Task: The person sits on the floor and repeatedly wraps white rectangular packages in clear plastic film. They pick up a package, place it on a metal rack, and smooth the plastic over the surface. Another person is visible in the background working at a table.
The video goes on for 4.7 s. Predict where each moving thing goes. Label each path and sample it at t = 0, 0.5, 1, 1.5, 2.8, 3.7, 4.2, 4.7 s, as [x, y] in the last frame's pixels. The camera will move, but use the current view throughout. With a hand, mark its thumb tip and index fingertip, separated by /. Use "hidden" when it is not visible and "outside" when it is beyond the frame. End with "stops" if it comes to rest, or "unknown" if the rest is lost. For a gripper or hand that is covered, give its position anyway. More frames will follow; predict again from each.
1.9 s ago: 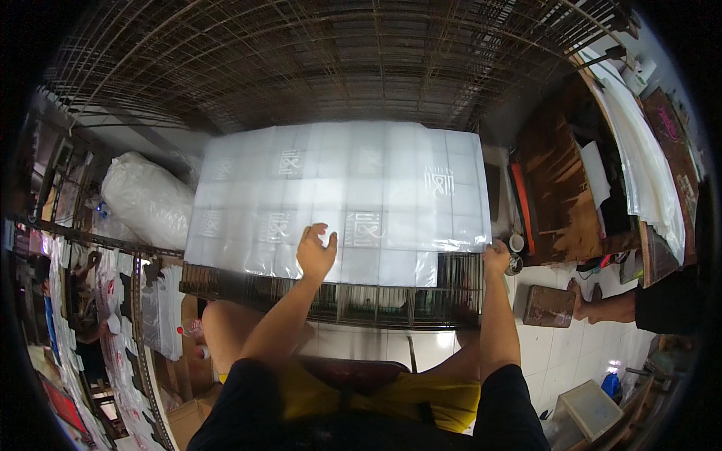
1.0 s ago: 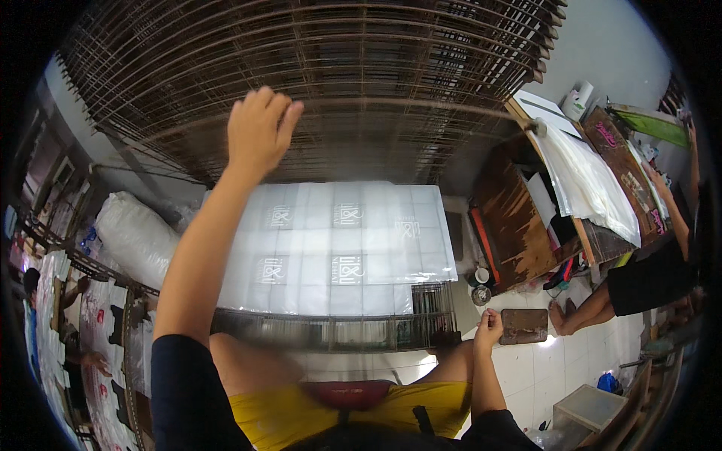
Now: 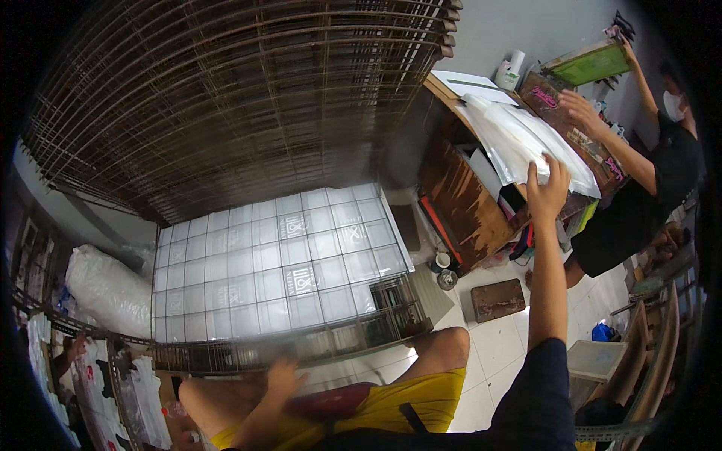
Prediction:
frosted plastic bag with logo: [525, 141] [512, 142] [537, 121] [156, 316] [185, 253] stops
left hand: [309, 376]/[294, 365] [310, 378]/[298, 359] [319, 383]/[313, 368] [328, 403]/[325, 388] [341, 382]/[344, 367] [355, 371]/[358, 356] [339, 375]/[342, 359] [326, 397]/[319, 383]
right hand: [535, 165]/[546, 154] [535, 146]/[536, 138] [551, 41]/[547, 30] [153, 249]/[147, 251] [219, 249]/[221, 234] [222, 252]/[228, 238] [220, 255]/[224, 240] [331, 240]/[332, 222]

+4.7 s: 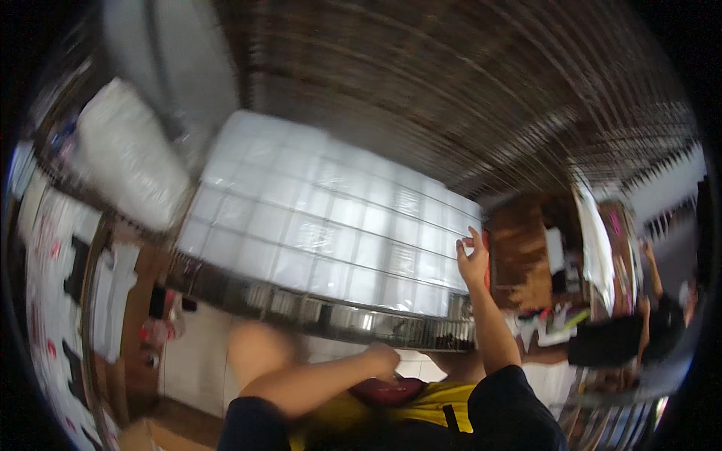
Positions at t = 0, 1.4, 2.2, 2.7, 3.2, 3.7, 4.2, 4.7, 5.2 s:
frosted plastic bag with logo: hidden [651, 268] [609, 261] [617, 270] [619, 288] [462, 350] [331, 181] stops
left hand: [393, 385]/[383, 368] [376, 403]/[355, 387] [376, 403]/[357, 388] [382, 401]/[368, 387] [387, 400]/[379, 384] [392, 399]/[388, 389] [410, 389]/[397, 384] [406, 385]/[396, 379] [397, 386]/[394, 378]
right hand: [461, 243]/[472, 229] [573, 301]/[589, 300] [595, 249]/[598, 244] [648, 276]/[652, 272] [646, 236]/[645, 211] [540, 277]/[498, 244] [423, 229]/[421, 202] [396, 212]/[396, 196] [392, 207]/[393, 191]

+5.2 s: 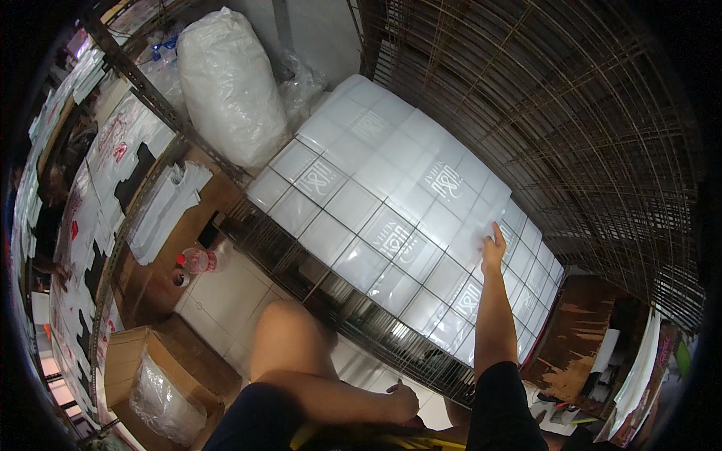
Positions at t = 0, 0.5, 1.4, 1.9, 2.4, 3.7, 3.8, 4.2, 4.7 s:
left hand: [399, 417]/[401, 407] [398, 417]/[403, 409] [383, 403]/[392, 402] [348, 390]/[363, 376] [346, 397]/[362, 380] [341, 397]/[355, 372] [340, 396]/[355, 371] [344, 397]/[362, 375] [350, 408]/[366, 383]
right hand: [486, 238]/[493, 222] [486, 237]/[494, 222] [601, 387]/[614, 388] [589, 403]/[609, 410] [585, 402]/[607, 409] [598, 403]/[615, 408] [612, 405]/[626, 410] [641, 380]/[655, 380] [640, 400]/[645, 394]

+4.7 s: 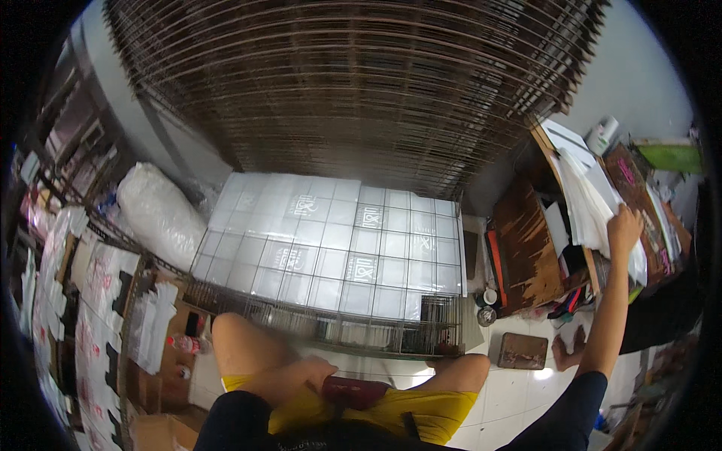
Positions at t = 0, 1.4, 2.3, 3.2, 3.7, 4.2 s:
frosted plastic bag with logo: [604, 214] [306, 231] [385, 215] [387, 216] [377, 214] [377, 214]
left hand: [321, 398]/[330, 376] [329, 396]/[339, 381] [338, 393]/[340, 390] [338, 396]/[340, 392] [329, 394]/[331, 389] [321, 383]/[324, 375]
right hand: [621, 217]/[621, 209] [469, 211]/[449, 181] [436, 234]/[438, 218] [434, 238]/[435, 223] [445, 235]/[445, 221] [582, 266]/[598, 259]

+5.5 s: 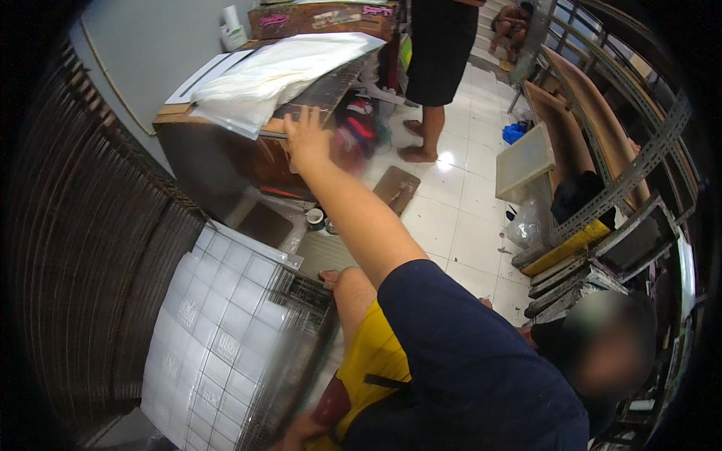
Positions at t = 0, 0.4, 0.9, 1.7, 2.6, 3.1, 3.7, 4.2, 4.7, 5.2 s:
frosted plastic bag with logo: hidden hidden hidden [297, 11] [253, 82] [253, 82] [176, 49] outside hidden outside
left hand: [330, 427]/[327, 415] [321, 429]/[320, 414] [325, 427]/[322, 416] [330, 427]/[326, 416] [339, 422]/[330, 412] [345, 422]/[333, 410] [347, 425]/[331, 409] [342, 405]/[331, 394] [349, 404]/[336, 385] [338, 393]/[322, 372]
right hand: [295, 163]/[290, 114] [298, 166]/[289, 114] [299, 164]/[288, 115] [295, 159]/[290, 114] [257, 94]/[254, 73] [274, 33]/[276, 27] [114, 21]/[109, 16] [113, 413]/[115, 415] unknown

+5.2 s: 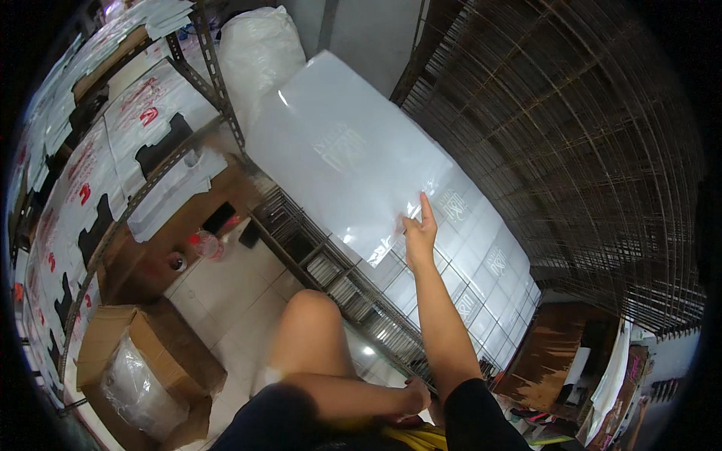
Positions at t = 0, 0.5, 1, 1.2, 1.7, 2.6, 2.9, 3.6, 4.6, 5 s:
frosted plastic bag with logo: [344, 152] [347, 194] stops
frosted plastic bag with logo: hidden hidden hidden hidden hidden hidden hidden [623, 401] [619, 423] [625, 415]
left hand: [399, 415]/[419, 401] [430, 418]/[444, 406] [426, 423]/[439, 412] [424, 424]/[436, 412] [424, 427]/[435, 414] [404, 426]/[413, 414] [384, 422]/[394, 404] [385, 409]/[373, 384] [389, 399]/[376, 380] [402, 402]/[392, 382]
right hand: [404, 221]/[421, 195] [393, 241]/[409, 222] [398, 238]/[413, 224] [397, 241]/[410, 227] [397, 242]/[409, 228] [402, 246]/[414, 232] [467, 291]/[481, 278] [605, 406]/[615, 405] [637, 423]/[639, 421] unknown

